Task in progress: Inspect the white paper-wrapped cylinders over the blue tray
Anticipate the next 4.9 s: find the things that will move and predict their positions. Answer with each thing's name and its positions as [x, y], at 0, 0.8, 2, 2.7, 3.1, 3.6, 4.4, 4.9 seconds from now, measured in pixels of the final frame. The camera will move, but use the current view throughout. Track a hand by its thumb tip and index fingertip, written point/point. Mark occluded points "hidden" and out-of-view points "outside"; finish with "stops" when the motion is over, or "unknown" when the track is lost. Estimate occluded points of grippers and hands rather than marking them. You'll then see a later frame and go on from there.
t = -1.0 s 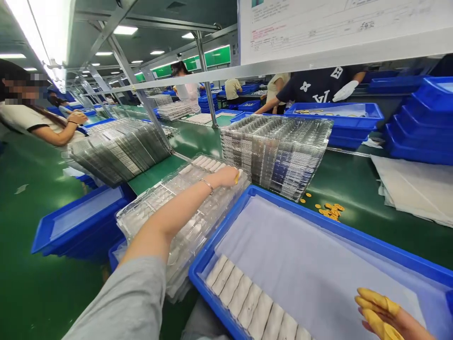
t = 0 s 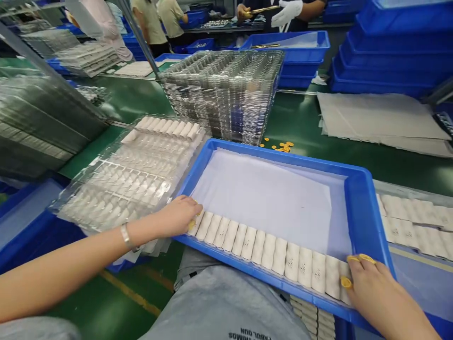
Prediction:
white paper-wrapped cylinder: [196, 222] [272, 217] [284, 201] [283, 204] [283, 204] [284, 202] [286, 205] [286, 207]
white paper-wrapped cylinder: hidden [360, 248] [299, 206] [300, 210] [302, 208] [302, 208] [301, 210] [301, 211]
left hand: [190, 219]/[194, 219] [276, 227]/[271, 205] [288, 209]/[286, 184] [289, 213]/[287, 187] [289, 213]/[288, 186] [286, 207]/[290, 183] [286, 209]/[295, 186] [287, 208]/[295, 188]

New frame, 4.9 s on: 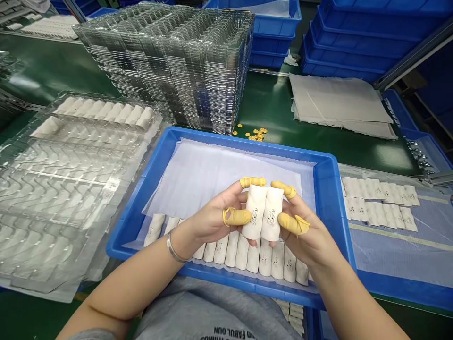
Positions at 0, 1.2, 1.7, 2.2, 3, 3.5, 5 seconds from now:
white paper-wrapped cylinder: [254, 212] [260, 215] [261, 223] [259, 214] [253, 210] stops
white paper-wrapped cylinder: [272, 214] [278, 218] [281, 226] [278, 215] [272, 213] [271, 212] [268, 214]
left hand: [254, 216]/[266, 186] [253, 211]/[262, 184] [252, 225]/[264, 191] [253, 216]/[262, 182] [256, 209]/[262, 183] [255, 204]/[260, 182] [256, 214]/[258, 185]
right hand: [278, 213]/[270, 184] [286, 213]/[282, 183] [291, 224]/[282, 189] [288, 210]/[283, 182] [281, 212]/[277, 184] stops

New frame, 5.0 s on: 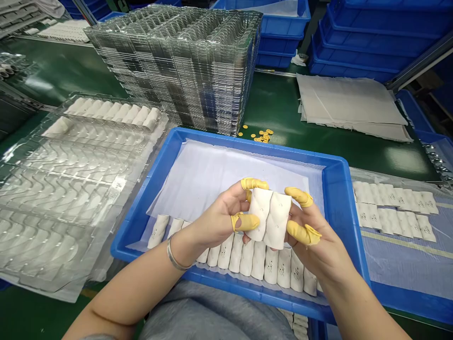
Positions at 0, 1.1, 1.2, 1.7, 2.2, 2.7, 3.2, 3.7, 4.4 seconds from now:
white paper-wrapped cylinder: [258, 214] [261, 216] [263, 217] [265, 217] [252, 221] [252, 222] [247, 222] [257, 219] [263, 217]
white paper-wrapped cylinder: [277, 221] [280, 221] [281, 222] [284, 222] [269, 227] [269, 228] [264, 229] [274, 226] [284, 222]
left hand: [265, 222]/[266, 189] [265, 226]/[271, 186] [265, 224]/[272, 184] [262, 209]/[270, 184] [266, 206]/[257, 206] [261, 194]/[259, 204] [267, 205]/[254, 206] [267, 229]/[265, 197] [262, 226]/[271, 186]
right hand: [289, 219]/[286, 189] [291, 220]/[286, 188] [292, 221]/[288, 189] [293, 219]/[289, 189] [278, 230]/[277, 201] [279, 228]/[276, 198] [274, 230]/[271, 201] [283, 223]/[276, 193] [294, 217]/[290, 189]

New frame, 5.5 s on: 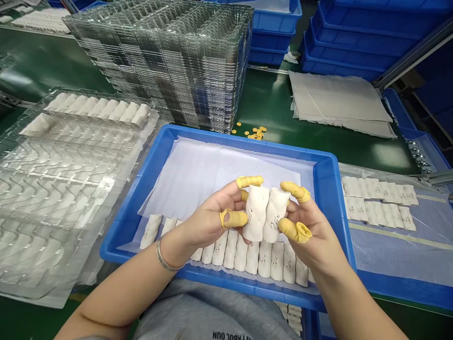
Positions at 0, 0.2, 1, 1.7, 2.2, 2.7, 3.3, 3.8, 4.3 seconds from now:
white paper-wrapped cylinder: [256, 213] [254, 216] [247, 192] [254, 205] [255, 214] [256, 215] [259, 216] stops
white paper-wrapped cylinder: [275, 215] [273, 218] [280, 195] [274, 211] [273, 214] [275, 220] stops
left hand: [254, 220]/[266, 182] [261, 236]/[266, 193] [256, 199]/[248, 191] [264, 222]/[255, 176] [258, 229]/[261, 184] [255, 223]/[260, 182] [255, 224]/[263, 180] [254, 221]/[264, 179] [254, 220]/[262, 176]
right hand: [280, 219]/[283, 184] [271, 226]/[279, 193] [290, 199]/[286, 193] [267, 225]/[274, 195] [277, 220]/[284, 186] [284, 225]/[286, 186] [292, 220]/[289, 183] [295, 218]/[292, 183] [290, 218]/[289, 184]

